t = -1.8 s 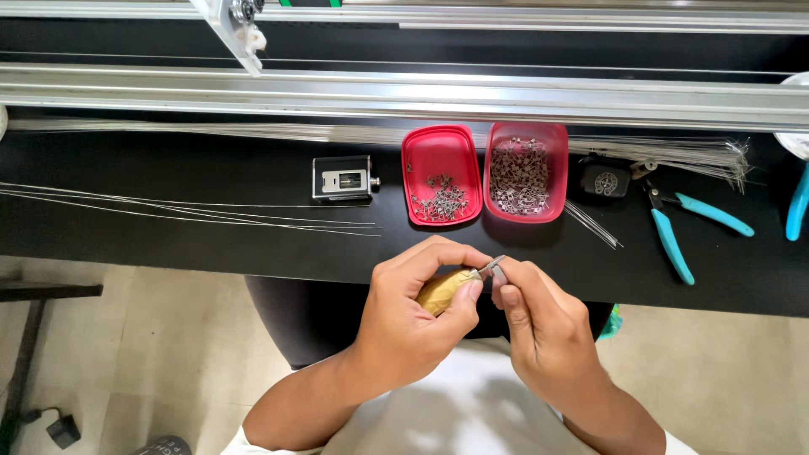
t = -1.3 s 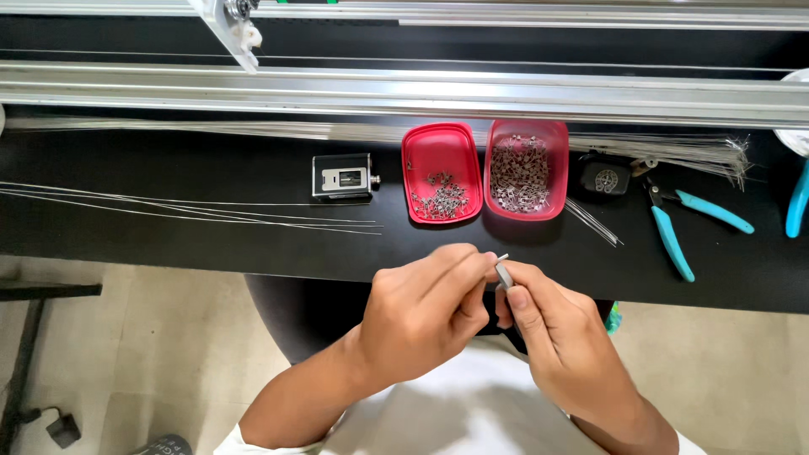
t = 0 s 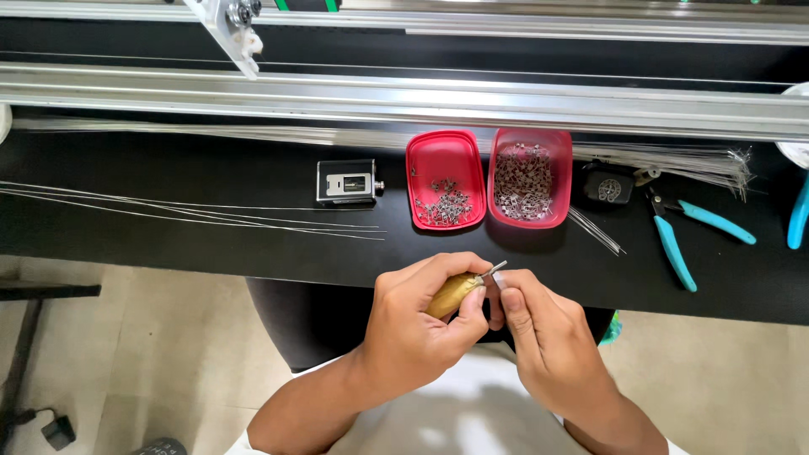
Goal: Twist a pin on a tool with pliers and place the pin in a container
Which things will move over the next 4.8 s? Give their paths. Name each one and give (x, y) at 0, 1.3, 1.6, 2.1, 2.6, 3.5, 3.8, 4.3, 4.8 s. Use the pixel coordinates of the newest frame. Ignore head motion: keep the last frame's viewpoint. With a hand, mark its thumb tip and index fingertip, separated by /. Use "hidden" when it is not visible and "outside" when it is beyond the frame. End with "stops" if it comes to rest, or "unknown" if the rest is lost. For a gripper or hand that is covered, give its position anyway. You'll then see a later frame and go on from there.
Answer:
wooden-handled coiling tool: (458, 289) (426, 182) (458, 271) (466, 296) (456, 286) (460, 285) (454, 293) (462, 294) (464, 295)
flat-nose pliers: (501, 283) (538, 273) (541, 253) (563, 267) (538, 278) (514, 286) (495, 281) (499, 288) (500, 289)
small metal pin: hidden hidden (500, 248) (522, 270) (501, 265) (495, 270) (489, 271) (490, 278) (491, 281)
left hand: (473, 292)/(482, 271) (447, 179)/(450, 180) (490, 254)/(497, 250) (491, 296)/(508, 274) (473, 283)/(486, 263) (467, 282)/(481, 264) (475, 289)/(484, 270) (484, 291)/(492, 273) (485, 293)/(492, 276)
right hand: (511, 295)/(491, 305) (522, 279)/(515, 283) (501, 260)/(499, 249) (530, 273)/(520, 266) (529, 297)/(517, 262) (521, 300)/(497, 294) (510, 304)/(489, 279) (511, 298)/(496, 303) (511, 302)/(495, 306)

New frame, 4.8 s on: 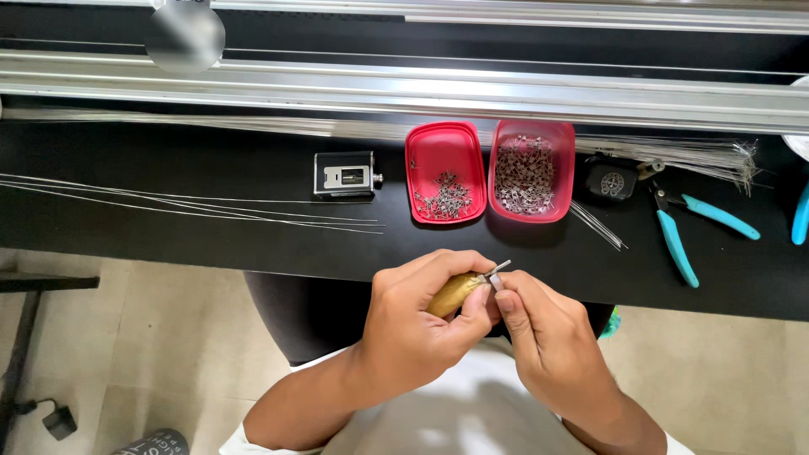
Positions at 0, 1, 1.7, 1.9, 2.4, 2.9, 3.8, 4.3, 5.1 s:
wooden-handled coiling tool: (460, 289) (421, 174) (420, 176) (409, 184) (467, 289) (465, 302) (458, 287) (465, 282) (460, 289)
flat-nose pliers: (497, 283) (521, 283) (512, 285) (541, 272) (566, 265) (557, 277) (499, 277) stops
small metal pin: hidden hidden hidden hidden (513, 266) (509, 282) (491, 268) (492, 267) (487, 273)
left hand: (481, 288)/(488, 270) (433, 187)/(437, 159) (423, 184)/(413, 189) (436, 182)/(438, 184) (499, 298)/(502, 268) (491, 303)/(500, 280) (477, 282)/(487, 262) (474, 278)/(482, 263) (480, 288)/(487, 268)
right hand: (508, 296)/(492, 300) (529, 293)/(508, 301) (502, 297)/(497, 298) (508, 272)/(507, 289) (523, 269)/(523, 260) (512, 285)/(513, 282) (509, 291)/(493, 268) (513, 296)/(491, 282) (509, 292)/(494, 304)

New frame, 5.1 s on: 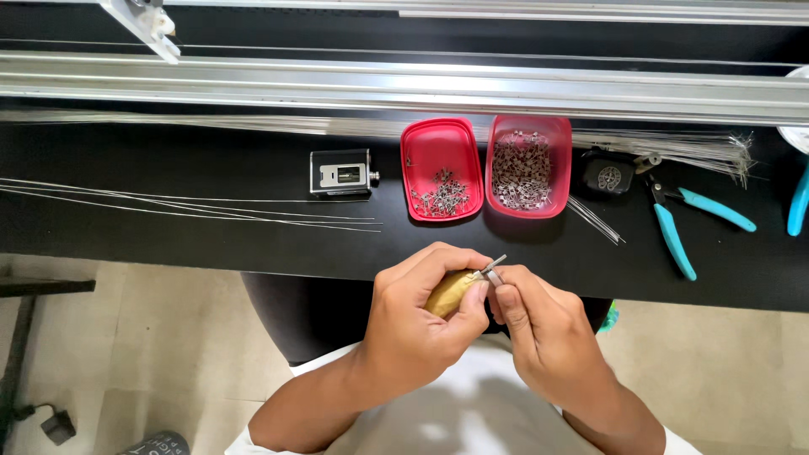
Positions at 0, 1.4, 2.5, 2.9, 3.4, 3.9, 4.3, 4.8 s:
wooden-handled coiling tool: (456, 288) (429, 164) (446, 266) (471, 275) (472, 274) (453, 275) (445, 276) (454, 270)
flat-nose pliers: (496, 279) (511, 275) (554, 244) (577, 237) (573, 236) (520, 266) (492, 264) (507, 266)
small metal pin: hidden hidden (502, 248) (525, 245) (523, 243) (490, 254) (481, 256) (490, 251)
left hand: (477, 287)/(484, 267) (438, 172)/(423, 180) (481, 269)/(480, 246) (495, 271)/(518, 249) (498, 272)/(512, 251) (472, 266)/(481, 252) (465, 268)/(476, 252) (465, 263)/(474, 247)
right hand: (506, 290)/(492, 302) (521, 287)/(498, 289) (515, 252)/(514, 248) (536, 247)/(535, 243) (535, 244)/(531, 244) (507, 289)/(498, 255) (500, 278)/(484, 260) (516, 278)/(494, 263)

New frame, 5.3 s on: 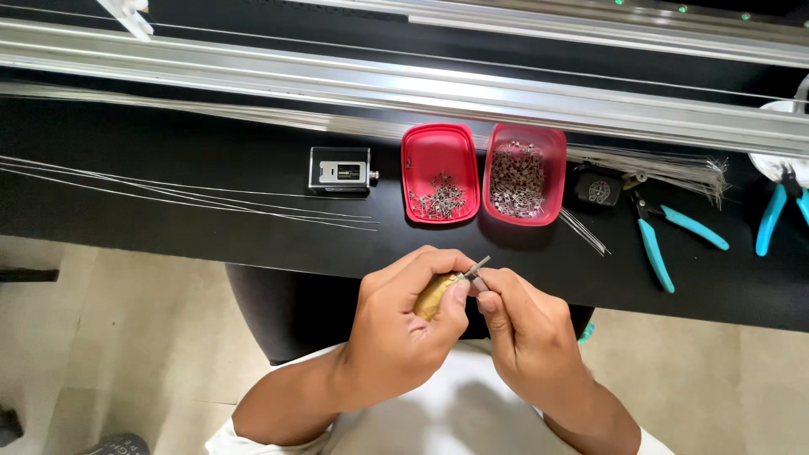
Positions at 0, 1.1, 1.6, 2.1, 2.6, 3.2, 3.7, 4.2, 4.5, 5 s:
wooden-handled coiling tool: (441, 291) (443, 278) (434, 172) (434, 173) (462, 278) (458, 289) (456, 290) (467, 296) (465, 292) (446, 288)
flat-nose pliers: (479, 284) (520, 277) (533, 285) (528, 287) (551, 269) (558, 273) (550, 277) (505, 277) (497, 280) (491, 285)
small metal pin: hidden hidden hidden hidden (506, 255) (510, 265) (502, 271) (499, 269) (491, 271) (478, 269)
left hand: (458, 283)/(469, 272) (465, 276)/(476, 264) (430, 187)/(435, 173) (447, 172)/(447, 169) (495, 261)/(502, 260) (486, 288)/(505, 266) (483, 290)/(502, 274) (479, 284)/(493, 267) (475, 287)/(484, 269) (461, 282)/(473, 267)
right hand: (488, 299)/(476, 287) (533, 280)/(502, 292) (547, 287)/(516, 301) (508, 287)/(506, 303) (517, 258)/(512, 256) (526, 270)/(515, 263) (511, 273)/(508, 267) (518, 300)/(495, 265) (505, 297)/(486, 279) (502, 298)/(477, 283)

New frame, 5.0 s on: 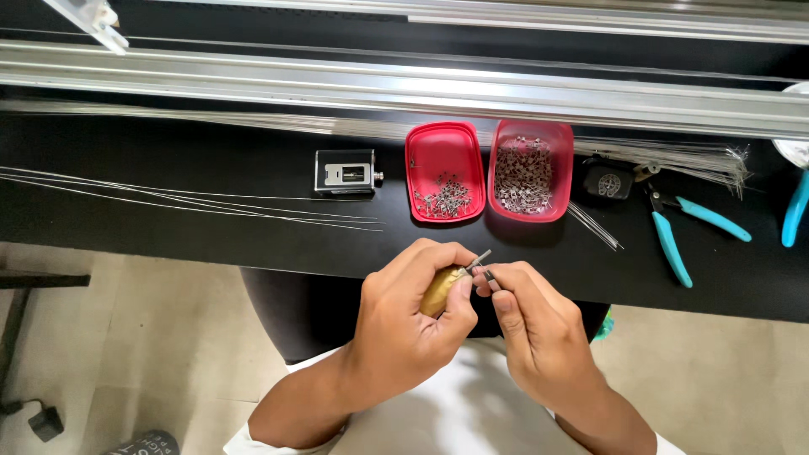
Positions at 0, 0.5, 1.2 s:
right hand: (503, 295)/(480, 281) (494, 290)/(480, 294) (497, 285)/(484, 304)

